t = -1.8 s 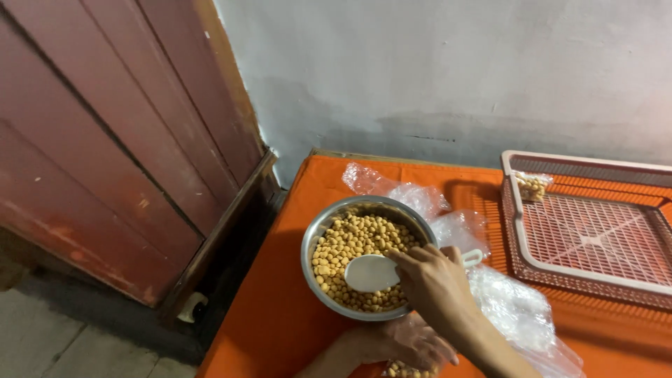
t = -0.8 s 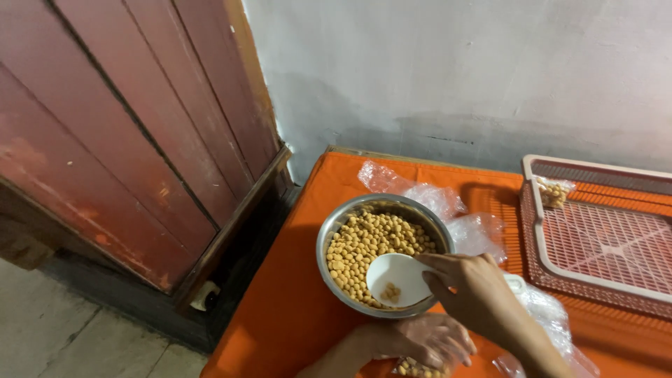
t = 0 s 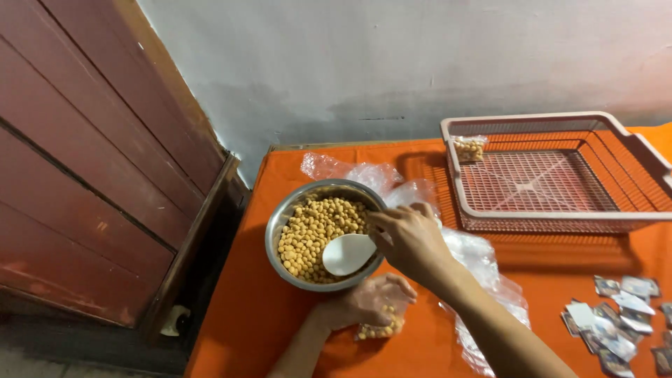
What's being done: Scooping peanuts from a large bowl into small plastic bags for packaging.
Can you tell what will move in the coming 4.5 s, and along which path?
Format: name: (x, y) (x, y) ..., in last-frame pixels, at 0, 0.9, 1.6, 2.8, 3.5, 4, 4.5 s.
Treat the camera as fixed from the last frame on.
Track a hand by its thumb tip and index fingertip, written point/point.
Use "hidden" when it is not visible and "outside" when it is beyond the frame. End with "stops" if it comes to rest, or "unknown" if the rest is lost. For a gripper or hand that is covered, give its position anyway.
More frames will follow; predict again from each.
white plastic scoop: (360, 250) (368, 261) (361, 265) (340, 247) (410, 234) (394, 239) (362, 247)
open clear plastic bag of peanuts: (382, 315) (398, 328) (401, 330) (398, 324) (398, 290) (399, 289) (402, 295)
stack of empty clear plastic bags: (483, 287) (463, 257) (463, 270) stops
left hand: (392, 319)/(408, 294) (420, 349)/(398, 298) (423, 352)/(401, 310) (418, 343)/(406, 311) (411, 305)/(405, 272) (415, 309)/(410, 280) (407, 310)/(405, 278)
right hand: (372, 230)/(378, 231) (472, 306)/(467, 274) (377, 260)/(378, 251) (346, 227)/(351, 240) (415, 222)/(414, 216) (400, 228)/(399, 216) (367, 234)/(356, 229)

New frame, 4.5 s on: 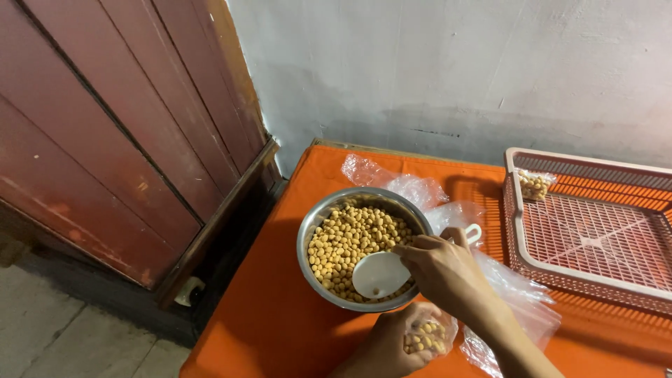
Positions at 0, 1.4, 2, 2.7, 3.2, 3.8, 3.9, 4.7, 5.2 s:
white plastic scoop: (393, 270) (422, 266) (384, 262) (415, 266) (412, 252) (392, 267) (384, 268) (409, 269) (413, 255)
open clear plastic bag of peanuts: (428, 334) (424, 335) (420, 332) (418, 328) (415, 323) (414, 328) (416, 331) (415, 326) (413, 322)
left hand: (432, 352)/(436, 315) (442, 366)/(440, 327) (433, 355)/(426, 307) (431, 361)/(433, 323) (427, 353)/(430, 316) stops
right hand: (402, 257)/(391, 249) (441, 266)/(430, 247) (402, 259)/(387, 240) (433, 262)/(422, 246) (428, 252)/(422, 238) (404, 258)/(394, 249) (394, 260)/(386, 249) (429, 265)/(418, 250) (432, 260)/(432, 248)

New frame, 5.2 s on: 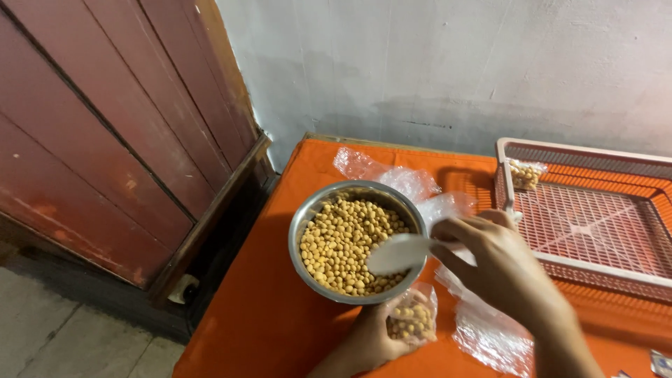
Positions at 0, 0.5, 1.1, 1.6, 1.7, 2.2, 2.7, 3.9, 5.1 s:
white plastic scoop: (411, 250) (383, 264) (428, 266) (385, 261) (382, 268) (406, 260) (423, 268) (417, 263) (401, 258)
left hand: (430, 345)/(427, 312) (429, 344)/(418, 298) (424, 349)/(426, 306) (430, 346)/(427, 306) (434, 354)/(427, 308) (425, 345)/(425, 308) (432, 361)/(423, 303) (422, 339)/(425, 312) (422, 344)/(432, 317)
right hand: (430, 254)/(429, 242) (397, 249)/(399, 259) (447, 263)/(441, 248) (398, 256)/(393, 249) (391, 261)/(389, 258) (426, 253)/(419, 241) (441, 262)/(439, 254) (436, 261)/(428, 245) (421, 251)/(413, 241)

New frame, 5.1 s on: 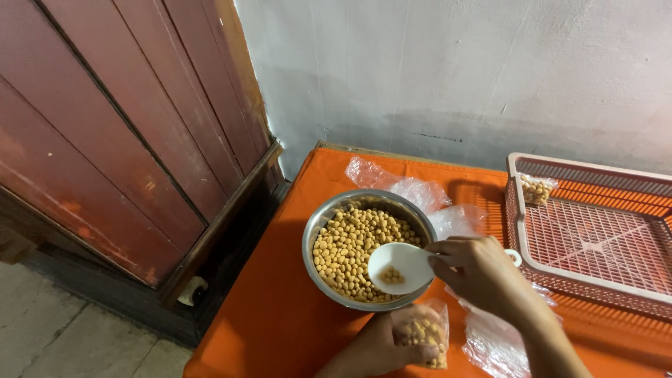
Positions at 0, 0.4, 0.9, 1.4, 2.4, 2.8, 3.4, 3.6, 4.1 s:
white plastic scoop: (414, 267) (434, 280) (434, 280) (400, 251) (438, 274) (416, 248) (402, 273) (417, 269) (412, 256)
left hand: (436, 351)/(445, 326) (434, 344)/(430, 325) (432, 344)/(433, 320) (438, 347)/(439, 325) (433, 345)/(432, 316) (431, 344)/(422, 312) (433, 348)/(437, 325) (431, 348)/(436, 323) (439, 358)/(431, 316)
right hand: (434, 261)/(425, 250) (451, 273)/(448, 265) (455, 273)/(452, 270) (416, 248)/(410, 238) (459, 273)/(450, 256) (435, 249)/(427, 243) (421, 263)/(413, 254) (437, 266)/(429, 249) (429, 257)/(425, 245)

